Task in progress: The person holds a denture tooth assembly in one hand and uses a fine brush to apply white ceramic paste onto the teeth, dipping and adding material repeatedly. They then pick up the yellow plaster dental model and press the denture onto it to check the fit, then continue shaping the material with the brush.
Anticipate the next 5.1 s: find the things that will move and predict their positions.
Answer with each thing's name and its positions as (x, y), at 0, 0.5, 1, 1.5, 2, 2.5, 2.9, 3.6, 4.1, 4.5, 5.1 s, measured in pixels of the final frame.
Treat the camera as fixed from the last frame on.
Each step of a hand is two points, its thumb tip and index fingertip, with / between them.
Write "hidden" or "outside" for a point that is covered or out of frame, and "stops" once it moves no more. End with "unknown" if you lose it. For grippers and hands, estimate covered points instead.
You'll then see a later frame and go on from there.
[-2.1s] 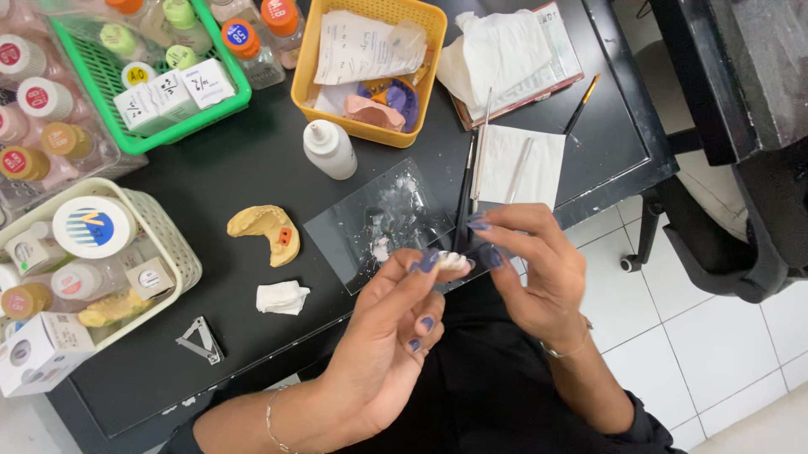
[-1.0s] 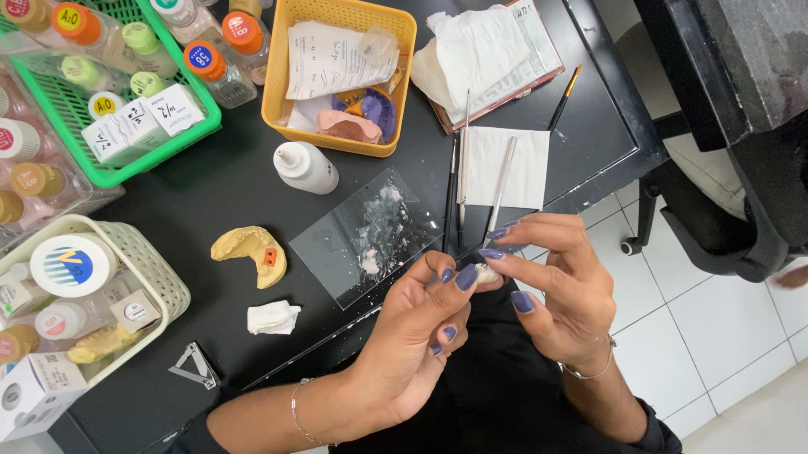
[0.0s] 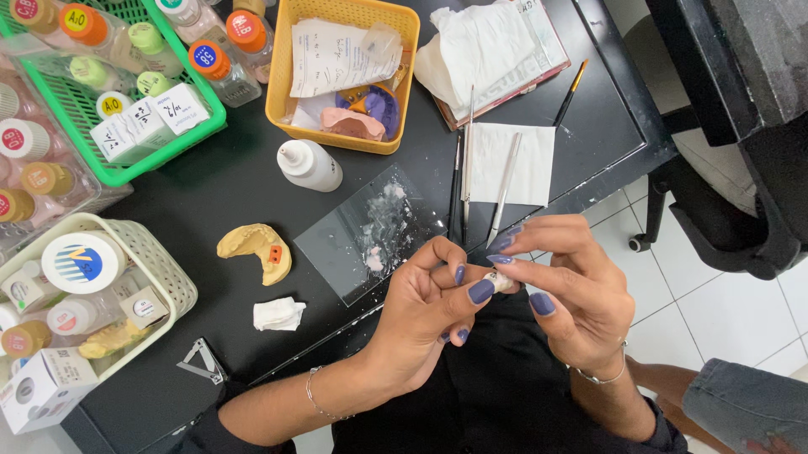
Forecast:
white ceramic denture tooth assembly: (501, 281) (500, 298) (494, 299) (415, 276) (439, 326) (440, 354) (443, 353) (446, 349) stops
silver craft knife: (505, 185) (506, 185) (503, 187) (582, 182) (601, 333) (581, 392) (587, 363) (562, 388) stops
left hand: (481, 284)/(456, 275) (472, 295)/(456, 286) (469, 297)/(451, 284) (393, 292)/(392, 280) (424, 346)/(414, 301) (420, 373)/(416, 326) (422, 374)/(416, 326) (429, 368)/(418, 326) stops
right hand: (535, 287)/(516, 254) (495, 203)/(517, 176) (508, 209)/(510, 172) (581, 212)/(559, 198) (570, 324)/(576, 307) (557, 379)/(579, 350) (559, 340)/(570, 313) (527, 373)/(547, 356) (518, 369)/(542, 357) (525, 365)/(546, 356) (525, 366)/(548, 351)

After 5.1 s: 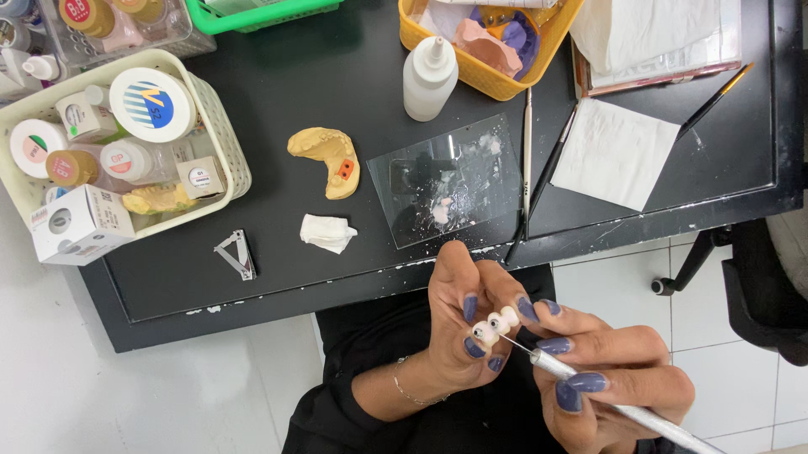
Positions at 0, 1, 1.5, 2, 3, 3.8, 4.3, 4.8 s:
white ceramic denture tooth assembly: (495, 325) (496, 322) (497, 319) (503, 317) (504, 315) (504, 314) (503, 313) (492, 300)
silver craft knife: (625, 407) (627, 406) (630, 404) (642, 406) (645, 398) (644, 399) (644, 397) (673, 367)
left hand: (479, 337)/(467, 294) (483, 333)/(468, 292) (484, 332)/(468, 289) (487, 334)/(465, 286) (487, 336)/(464, 285) (487, 331)/(460, 283) (488, 332)/(461, 282) (476, 311)/(459, 273)
right hand: (573, 373)/(603, 367) (577, 371)/(605, 362) (578, 370)/(608, 362) (576, 363)/(614, 360) (576, 361)/(617, 356) (580, 365)/(616, 356) (580, 365)/(613, 355) (646, 361)/(642, 333)

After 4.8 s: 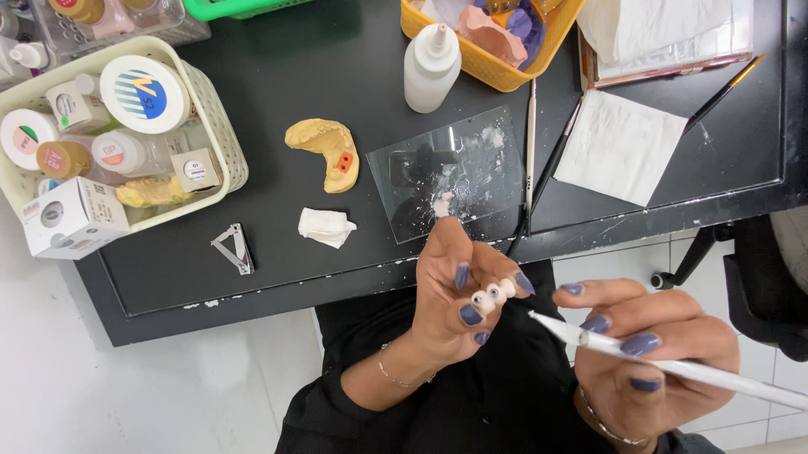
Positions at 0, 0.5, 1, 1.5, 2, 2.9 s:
white ceramic denture tooth assembly: (492, 296) (507, 307) (505, 301) (510, 303) (510, 304) (514, 317)
silver craft knife: (675, 367) (694, 345) (615, 393) (621, 392) (626, 390) (704, 313)
left hand: (477, 308)/(459, 269) (490, 315)/(472, 279) (489, 313)/(478, 283) (492, 317)/(480, 290) (493, 320)/(480, 289) (494, 325)/(480, 294)
right hand: (648, 361)/(644, 332) (646, 321)/(671, 313) (554, 352)/(596, 352) (550, 347)/(586, 351) (548, 344)/(593, 349) (678, 304)/(671, 289)

